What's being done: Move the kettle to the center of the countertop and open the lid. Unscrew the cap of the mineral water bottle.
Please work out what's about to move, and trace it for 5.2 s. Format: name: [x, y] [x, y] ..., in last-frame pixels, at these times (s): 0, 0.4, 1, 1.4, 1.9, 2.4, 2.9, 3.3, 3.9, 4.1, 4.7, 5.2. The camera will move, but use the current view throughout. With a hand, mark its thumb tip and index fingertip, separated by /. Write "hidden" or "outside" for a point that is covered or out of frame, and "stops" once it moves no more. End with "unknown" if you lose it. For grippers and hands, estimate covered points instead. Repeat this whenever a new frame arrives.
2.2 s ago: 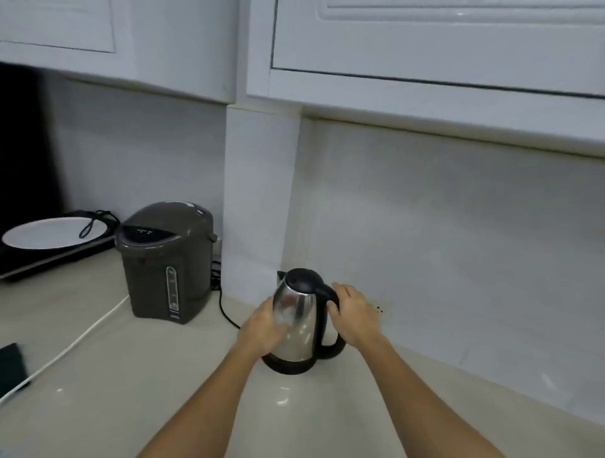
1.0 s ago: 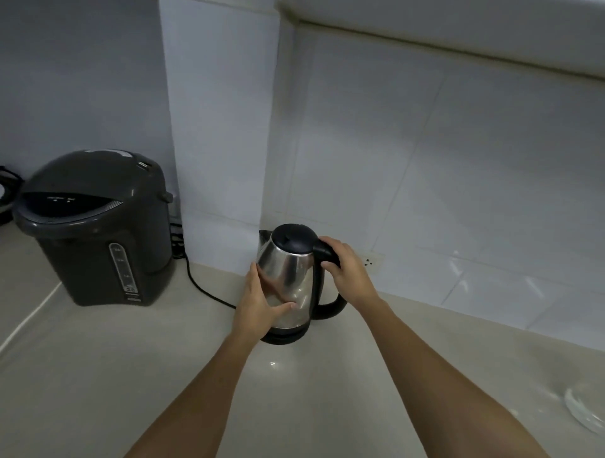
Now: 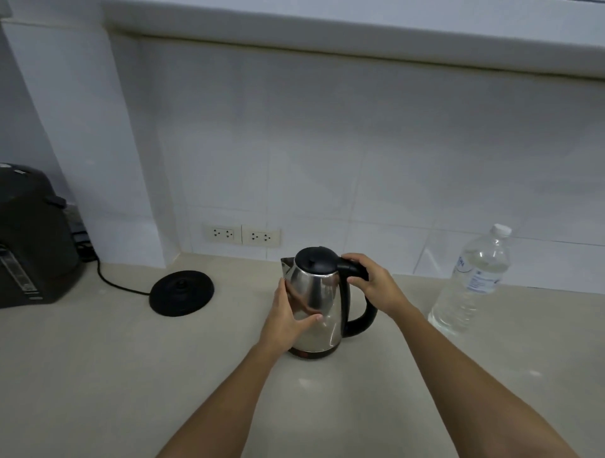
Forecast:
stainless steel kettle with black lid and handle: [317, 302] [323, 308] [321, 305] [320, 307] [321, 305] [323, 306] [321, 303] [325, 312] stops
clear plastic water bottle: [471, 284] [471, 284] [471, 284] [471, 284] [471, 284] [471, 284] [471, 284] [478, 291] [469, 284] [470, 283] [462, 305] [330, 354]
white bottle cap: [501, 230] [501, 230] [501, 230] [501, 230] [501, 230] [501, 230] [501, 230] [500, 230] [499, 230] [499, 230] [494, 243] [348, 283]
left hand: [327, 317]/[291, 278] [341, 315]/[298, 280] [333, 325]/[288, 292] [330, 325]/[286, 296] [329, 326]/[285, 298] [327, 326]/[286, 298] [336, 341]/[312, 308] [422, 346]/[429, 316] [501, 293]/[458, 268] [500, 291]/[460, 269] [489, 317]/[454, 288] [355, 374]/[324, 332]
right hand: [350, 281]/[342, 260] [359, 291]/[347, 269] [314, 261]/[327, 247] [318, 261]/[327, 249] [352, 241]/[343, 239] [388, 266]/[368, 275] [432, 257]/[401, 266] [491, 227]/[477, 223] [490, 229]/[490, 224] [489, 230]/[491, 225] [481, 243]/[486, 244] [328, 282]/[346, 275]

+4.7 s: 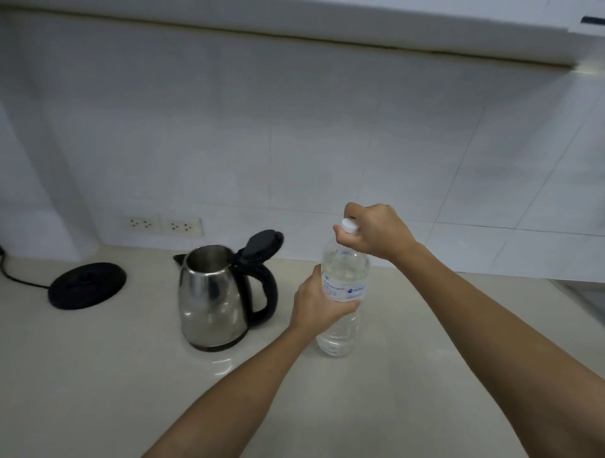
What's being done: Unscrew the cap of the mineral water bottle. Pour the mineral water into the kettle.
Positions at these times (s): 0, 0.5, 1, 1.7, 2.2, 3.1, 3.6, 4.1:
clear plastic water bottle: [343, 290] [175, 347] [60, 354] [63, 352] [77, 346] [100, 327] [97, 305] [83, 289]
white bottle cap: [349, 225] [165, 266] [29, 268] [23, 270] [127, 290] [237, 400] stops
left hand: [360, 301]/[335, 273] [193, 362]/[173, 320] [88, 360]/[66, 321] [104, 351]/[66, 325] [102, 352]/[69, 323] [118, 343]/[79, 318] [109, 321]/[86, 290] [90, 306]/[83, 267]
right hand: [337, 224]/[354, 226] [148, 267]/[179, 260] [12, 274]/[52, 262] [22, 278]/[43, 266] [130, 304]/[132, 281] [220, 329]/[221, 323] [240, 273]/[250, 238] [240, 273]/[251, 239]

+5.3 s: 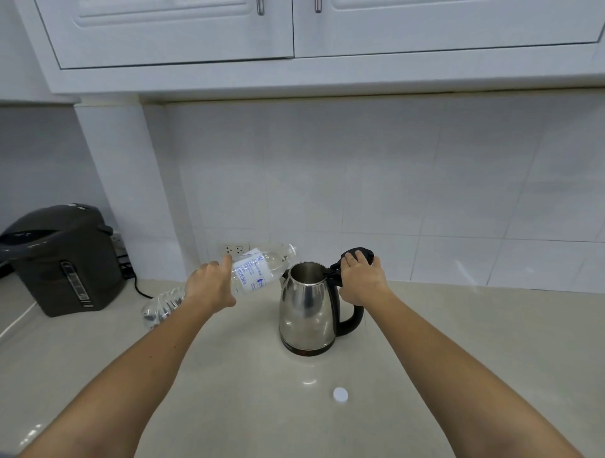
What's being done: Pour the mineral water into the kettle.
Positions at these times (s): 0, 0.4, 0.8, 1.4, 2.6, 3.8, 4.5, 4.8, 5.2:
clear plastic water bottle: [223, 284] [222, 282] [222, 280] [220, 275] [220, 272] [217, 267] [215, 267] [213, 265] [212, 262]
left hand: [229, 296]/[224, 266] [228, 292]/[223, 262] [228, 292]/[224, 260] [225, 286]/[223, 258] [225, 285]/[222, 256] [222, 282]/[219, 251] [220, 281]/[218, 252] [218, 278]/[216, 249] [218, 275]/[215, 245]

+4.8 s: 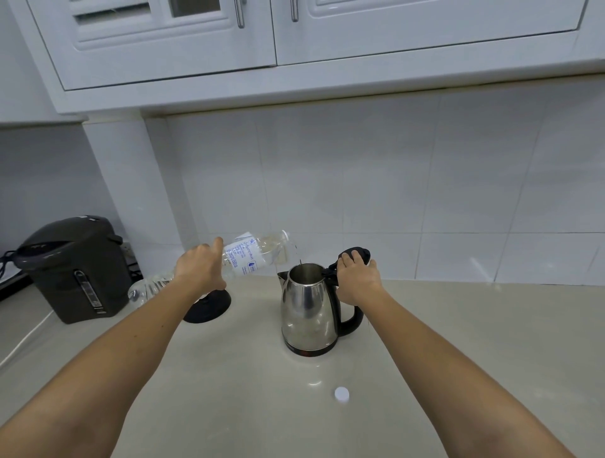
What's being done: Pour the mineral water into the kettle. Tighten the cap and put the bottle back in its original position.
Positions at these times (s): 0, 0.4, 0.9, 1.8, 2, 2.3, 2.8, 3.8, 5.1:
clear plastic water bottle: [212, 268] [211, 266] [212, 265] [210, 268] [209, 268] [208, 269] [208, 269] [238, 302] [249, 337]
white bottle cap: [341, 394] [341, 394] [341, 394] [341, 394] [341, 394] [341, 394] [341, 394] [341, 394] [288, 323]
left hand: [217, 281]/[214, 253] [216, 278]/[213, 250] [219, 278]/[215, 248] [216, 281]/[213, 251] [216, 282]/[213, 252] [215, 282]/[211, 252] [214, 282]/[211, 253] [254, 305]/[229, 288] [269, 357]/[238, 332]
right hand: [342, 284]/[343, 255] [342, 283]/[343, 255] [342, 284]/[343, 255] [342, 284]/[343, 255] [342, 285]/[343, 256] [343, 285]/[344, 256] [343, 285]/[344, 256] [342, 286]/[343, 256] [288, 329]/[288, 324]

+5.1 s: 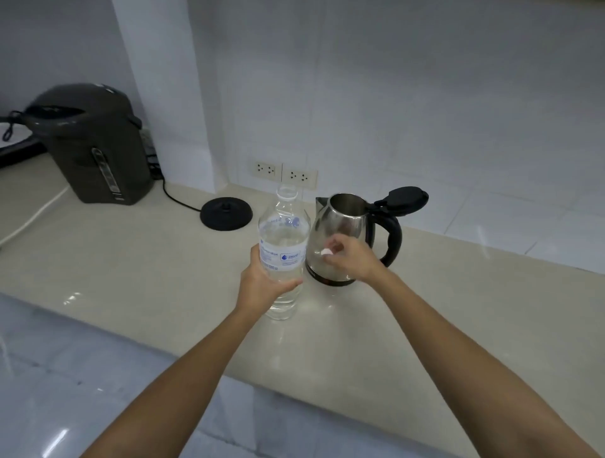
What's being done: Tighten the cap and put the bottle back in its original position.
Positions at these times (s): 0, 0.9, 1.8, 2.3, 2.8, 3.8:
clear plastic water bottle: [283, 257] [283, 256] [281, 255] [292, 255] [450, 254] [523, 276]
white bottle cap: [327, 252] hidden hidden [303, 189] [494, 183] hidden
left hand: [302, 280]/[272, 250] [300, 281]/[270, 248] [300, 282]/[269, 245] [298, 298]/[282, 267] [447, 304]/[424, 268] [472, 302]/[456, 270]
right hand: [323, 257]/[324, 252] [269, 183]/[298, 182] [292, 185]/[289, 186] [286, 195]/[308, 195] [470, 190]/[485, 193] [542, 215]/[545, 214]

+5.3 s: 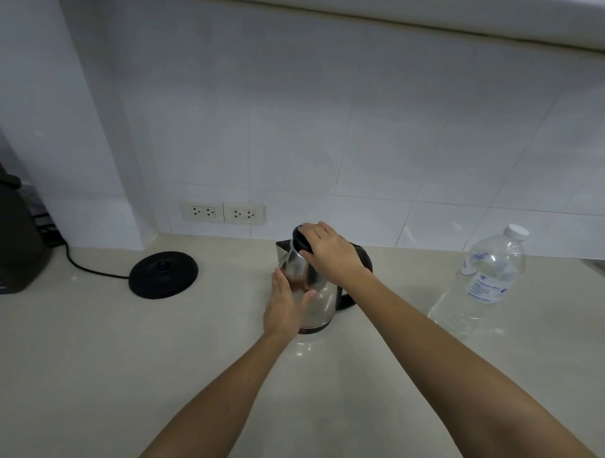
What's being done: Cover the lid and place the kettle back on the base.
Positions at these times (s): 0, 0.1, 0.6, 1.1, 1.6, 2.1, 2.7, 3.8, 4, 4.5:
stainless steel kettle with black lid and handle: [313, 281] [312, 281] [312, 280] [312, 280] [311, 281] [312, 280] [312, 281] [152, 236] stops
left hand: [313, 289]/[275, 266] [314, 288]/[276, 265] [314, 290]/[276, 265] [312, 291]/[276, 266] [313, 291]/[278, 267] [311, 290]/[278, 267] [320, 295]/[286, 277] [151, 249]/[132, 235] [153, 249]/[133, 235] [159, 253]/[128, 235]
right hand: [301, 250]/[303, 226] [295, 251]/[301, 231] [311, 233]/[309, 220] [313, 231]/[320, 232] [314, 232]/[317, 231] [339, 240]/[346, 225] [357, 271]/[359, 268] [191, 223]/[198, 223] [193, 226]/[199, 225] [186, 225]/[197, 198]

